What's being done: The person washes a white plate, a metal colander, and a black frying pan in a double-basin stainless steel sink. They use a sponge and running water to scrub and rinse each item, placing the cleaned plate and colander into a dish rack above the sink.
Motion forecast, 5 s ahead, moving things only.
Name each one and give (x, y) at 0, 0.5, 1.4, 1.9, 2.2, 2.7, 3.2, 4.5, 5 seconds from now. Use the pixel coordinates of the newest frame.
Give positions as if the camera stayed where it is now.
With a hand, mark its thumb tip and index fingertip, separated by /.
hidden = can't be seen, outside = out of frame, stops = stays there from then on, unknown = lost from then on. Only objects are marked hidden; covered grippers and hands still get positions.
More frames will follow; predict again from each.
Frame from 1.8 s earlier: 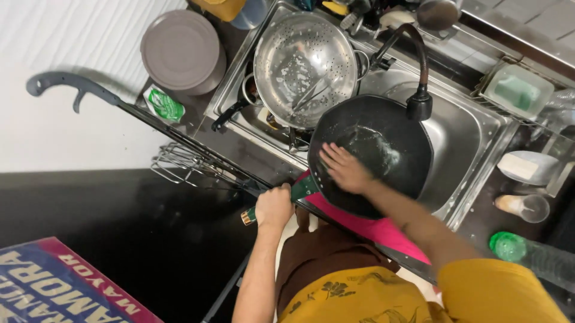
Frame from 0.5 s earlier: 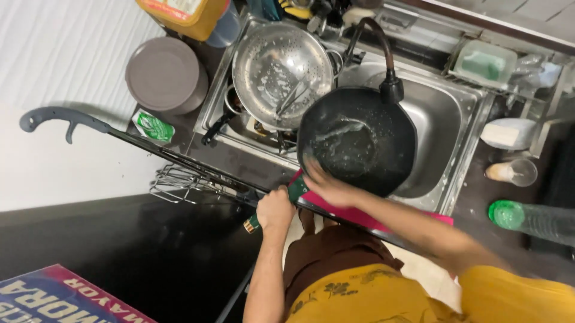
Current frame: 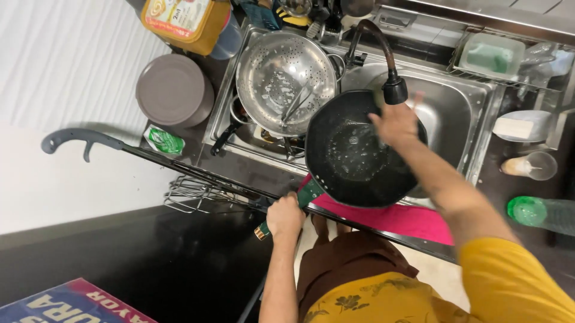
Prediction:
black frying pan with green handle: (365, 148) (365, 150) (370, 151) (371, 153) (373, 152) (371, 153) (376, 153) (369, 154) (383, 152)
green dish sponge: (380, 100) (350, 107) (392, 150) (395, 149) (326, 177) (383, 102) (391, 192) (394, 143) (383, 206)
right hand: (365, 113)/(381, 93) (354, 132)/(353, 108) (382, 158)/(384, 149) (388, 183)/(388, 161) (319, 189)/(321, 187) (393, 107)/(396, 104) (372, 204)/(381, 211) (378, 171)/(380, 153) (389, 219)/(368, 206)

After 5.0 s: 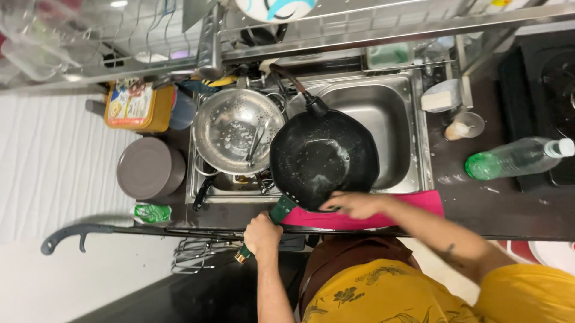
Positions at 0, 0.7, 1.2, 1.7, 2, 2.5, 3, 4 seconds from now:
black frying pan with green handle: (323, 160) (332, 159) (373, 146) (379, 147) (357, 141) (319, 155) (314, 160) (311, 158)
translucent tub of green dish soap: (389, 56) (389, 56) (389, 56) (389, 56) (389, 56) (389, 56) (389, 56) (355, 110)
left hand: (270, 228)/(269, 225) (276, 218)/(274, 213) (321, 216)/(311, 221) (333, 223)/(326, 224) (313, 217)/(304, 216) (283, 235)/(278, 236) (279, 239)/(272, 238) (278, 238)/(273, 236)
right hand: (343, 215)/(322, 210) (366, 150)/(375, 162) (396, 102)/(406, 105) (393, 89)/(401, 93) (408, 126)/(409, 116) (385, 126)/(387, 138) (394, 75)/(401, 83) (378, 106)/(380, 101)

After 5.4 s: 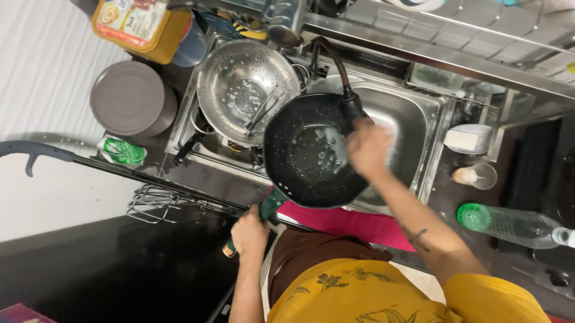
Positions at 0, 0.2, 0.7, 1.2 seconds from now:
green dish sponge: hidden (335, 149) (323, 139) (311, 132)
left hand: (264, 222)/(257, 214) (262, 222)/(257, 214) (254, 217)/(253, 209) (253, 221)/(251, 213)
right hand: (355, 134)/(356, 125) (333, 160)/(339, 141) (304, 161)/(296, 148) (308, 141)/(306, 122)

